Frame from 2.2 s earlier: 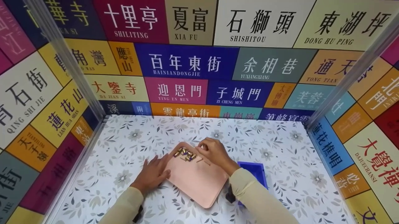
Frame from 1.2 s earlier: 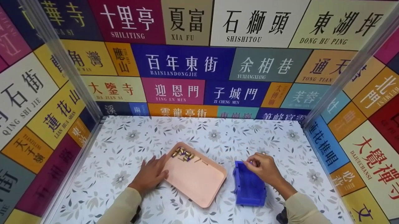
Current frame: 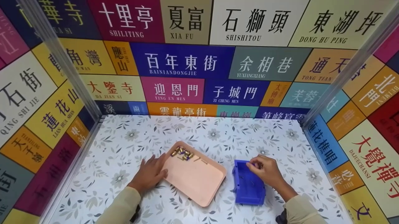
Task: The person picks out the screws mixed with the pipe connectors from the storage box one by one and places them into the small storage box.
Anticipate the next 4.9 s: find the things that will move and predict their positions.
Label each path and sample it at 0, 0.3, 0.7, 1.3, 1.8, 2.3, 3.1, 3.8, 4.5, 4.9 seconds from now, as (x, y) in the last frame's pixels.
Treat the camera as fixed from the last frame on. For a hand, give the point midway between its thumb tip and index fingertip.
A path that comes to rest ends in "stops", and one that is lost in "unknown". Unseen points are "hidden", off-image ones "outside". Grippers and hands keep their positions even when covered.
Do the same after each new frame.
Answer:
small metal screw: hidden hidden hidden hidden hidden hidden (180, 154) (197, 147) (228, 153) (241, 160)
right hand: (252, 162) (247, 161) (221, 155) (185, 149) (179, 150) (183, 152) (185, 150) (203, 145) (234, 152) (247, 159)

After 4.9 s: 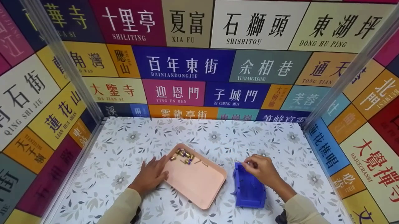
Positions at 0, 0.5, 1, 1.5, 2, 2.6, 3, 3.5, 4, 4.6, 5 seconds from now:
right hand: (247, 161) (253, 163) (254, 162) (255, 162) (254, 162) (248, 162) (231, 156) (207, 152) (196, 151) (186, 155) (185, 159)

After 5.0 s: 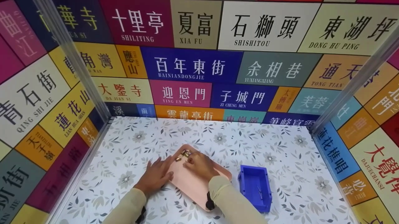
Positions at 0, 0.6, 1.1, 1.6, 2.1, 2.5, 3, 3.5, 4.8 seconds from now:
small metal screw: hidden hidden hidden hidden hidden (197, 152) (213, 149) (232, 155) (253, 168)
right hand: (190, 160) (191, 159) (191, 158) (190, 156) (195, 154) (202, 150) (220, 147) (239, 154) (261, 166)

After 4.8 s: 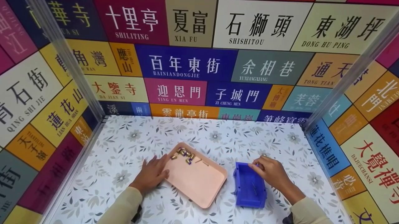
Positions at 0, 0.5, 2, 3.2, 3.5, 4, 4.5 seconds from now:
right hand: (255, 163) (256, 164) (257, 165) (243, 163) (222, 158) (193, 145) (186, 144)

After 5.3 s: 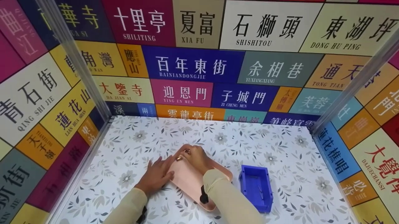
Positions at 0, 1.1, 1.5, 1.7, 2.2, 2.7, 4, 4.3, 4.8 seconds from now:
right hand: (185, 148) (188, 150) (188, 151) (188, 152) (188, 153) (190, 156) (192, 154) (194, 153) (202, 147)

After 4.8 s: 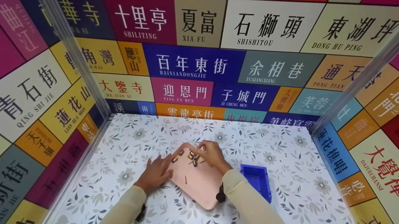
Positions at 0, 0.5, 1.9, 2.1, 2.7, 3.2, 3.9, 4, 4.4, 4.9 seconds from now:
small metal screw: (197, 148) (213, 144) (257, 168) (257, 168) (258, 170) (250, 182) hidden hidden hidden hidden
right hand: (201, 146) (219, 141) (262, 166) (262, 167) (263, 168) (262, 169) (237, 164) (232, 163) (210, 159) (191, 160)

